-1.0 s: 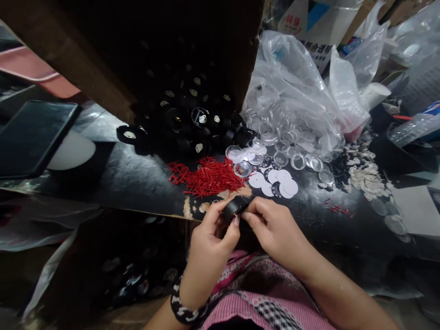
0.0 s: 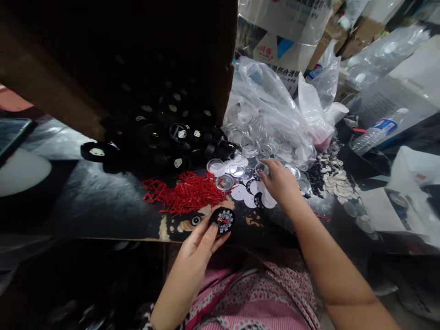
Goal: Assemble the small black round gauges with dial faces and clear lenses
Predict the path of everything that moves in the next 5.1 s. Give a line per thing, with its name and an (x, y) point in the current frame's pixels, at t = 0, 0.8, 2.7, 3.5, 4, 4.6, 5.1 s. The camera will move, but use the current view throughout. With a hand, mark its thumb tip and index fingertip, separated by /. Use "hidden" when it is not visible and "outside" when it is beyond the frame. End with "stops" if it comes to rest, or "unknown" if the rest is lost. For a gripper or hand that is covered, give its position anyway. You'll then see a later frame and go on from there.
black round gauge casing: (222, 220) (223, 231) hidden hidden hidden hidden hidden
black round gauge casing: (97, 152) (97, 152) (104, 169) (205, 226) (219, 228) (221, 240) (185, 226)
black printed dial face: hidden hidden (271, 197) (238, 215) (223, 229) (223, 240) (188, 224)
clear round lens: (261, 171) (225, 233) hidden hidden hidden hidden hidden
left hand: (213, 222)/(216, 210) (225, 229)/(227, 212) (101, 169)/(104, 163) (197, 217)/(207, 207) (217, 228)/(220, 211) (224, 241)/(224, 223) (187, 226)/(189, 212)
right hand: (259, 175)/(257, 167) (225, 206)/(228, 217) (271, 201)/(271, 189) (252, 220)/(241, 215) (231, 220)/(221, 219) (235, 234)/(224, 223) (221, 201)/(223, 203)

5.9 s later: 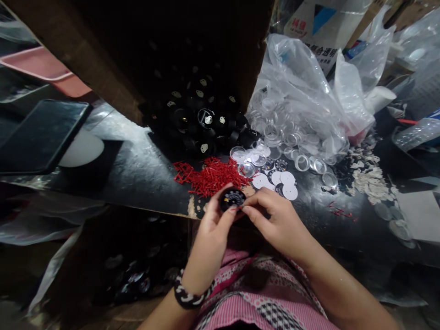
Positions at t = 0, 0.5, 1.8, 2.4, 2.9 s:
black round gauge casing: (232, 200) (239, 204) (245, 207) stops
black printed dial face: (233, 199) (241, 204) (246, 207) stops
clear round lens: hidden hidden (299, 164) (293, 156) (266, 188)
left hand: (231, 204)/(227, 186) (244, 211)/(242, 199) (240, 208)/(240, 195) (239, 206)/(239, 194) (236, 202)/(247, 196)
right hand: (247, 207)/(246, 211) (250, 212)/(252, 218) (296, 168)/(302, 153) (289, 158)/(291, 150) (277, 187)/(265, 177)

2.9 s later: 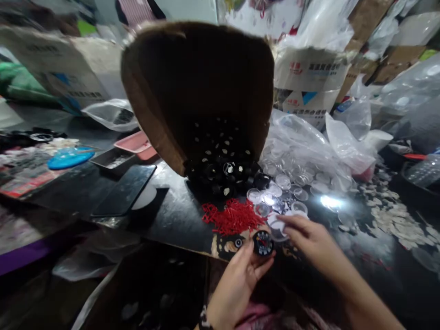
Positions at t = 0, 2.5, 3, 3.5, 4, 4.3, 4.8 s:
black round gauge casing: hidden hidden hidden hidden (201, 205) (243, 239) (255, 239)
black printed dial face: hidden hidden hidden hidden hidden (298, 229) (272, 243)

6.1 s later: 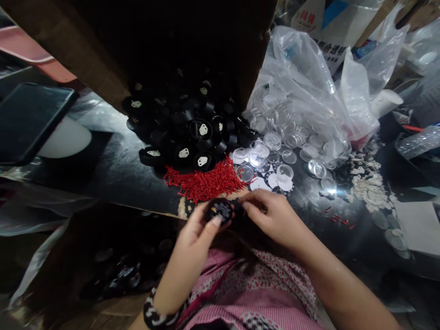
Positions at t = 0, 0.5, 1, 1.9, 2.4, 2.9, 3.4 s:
black round gauge casing: (219, 213) (219, 202) (214, 198) (228, 212) (246, 202) (243, 205) (244, 199)
black printed dial face: (220, 212) (220, 202) (215, 198) (234, 200) (244, 201) (242, 206) (243, 199)
red gauge needle: hidden (235, 198) (237, 209) hidden hidden (244, 206) (243, 199)
left hand: (223, 214)/(222, 201) (219, 204)/(221, 194) (222, 202)/(215, 187) (235, 215)/(235, 199) (239, 205)/(239, 195) (239, 208)/(236, 196) (233, 192)/(242, 189)
right hand: (244, 207)/(238, 207) (241, 200)/(241, 204) (244, 208)/(243, 212) (238, 218)/(241, 226) (250, 206)/(248, 206) (275, 184)/(277, 175) (289, 178)/(284, 170)

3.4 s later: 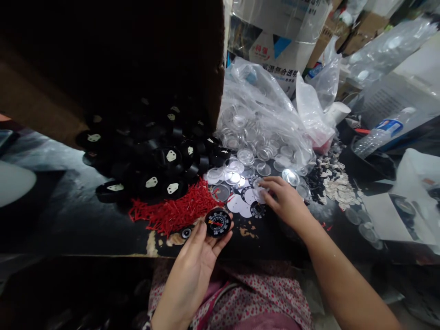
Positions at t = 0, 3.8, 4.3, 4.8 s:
black round gauge casing: (113, 191) (88, 196) (201, 198) (223, 219)
black printed dial face: hidden (255, 200) (257, 197) (232, 219)
left hand: (204, 218)/(216, 212) (102, 193)/(102, 190) (196, 202)/(193, 193) (213, 219)/(219, 209)
right hand: (263, 192)/(258, 185) (260, 209)/(254, 202) (258, 199)/(257, 187) (240, 214)/(233, 211)

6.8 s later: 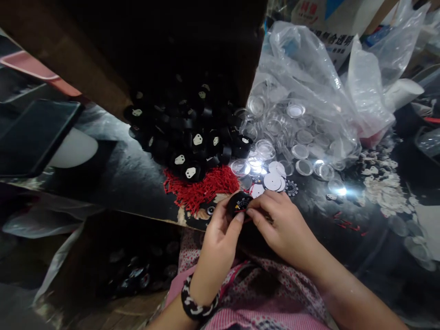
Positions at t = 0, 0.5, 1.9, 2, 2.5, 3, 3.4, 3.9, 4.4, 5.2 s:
black round gauge casing: (239, 204) (242, 211) (248, 211) (246, 211) (253, 206) (248, 221) hidden hidden hidden hidden
black round gauge casing: (191, 172) (191, 172) (191, 172) (191, 172) (191, 172) (191, 172) (191, 172) (183, 166) (221, 208) (248, 211)
black printed dial face: (242, 204) (246, 213) (249, 211) (248, 211) (253, 206) hidden hidden hidden hidden hidden
black printed dial face: hidden hidden hidden hidden hidden hidden hidden hidden (271, 194) (250, 214)
clear round lens: hidden hidden (304, 152) (301, 152) (254, 204) (248, 221) hidden hidden hidden hidden
left hand: (243, 210)/(241, 196) (244, 216)/(244, 203) (239, 214)/(239, 200) (239, 213)/(239, 200) (241, 205)/(250, 199) (254, 224)/(254, 203) (151, 244)/(148, 223) (189, 170)/(179, 159) (204, 201)/(225, 195) (241, 217)/(242, 201)
right hand: (251, 210)/(250, 214) (252, 218)/(258, 228) (303, 163)/(302, 157) (300, 157)/(301, 146) (271, 193)/(259, 181) (250, 193)/(249, 212) (238, 211)/(236, 218) (273, 190)/(275, 176) (275, 196)/(267, 190) (254, 206)/(261, 209)

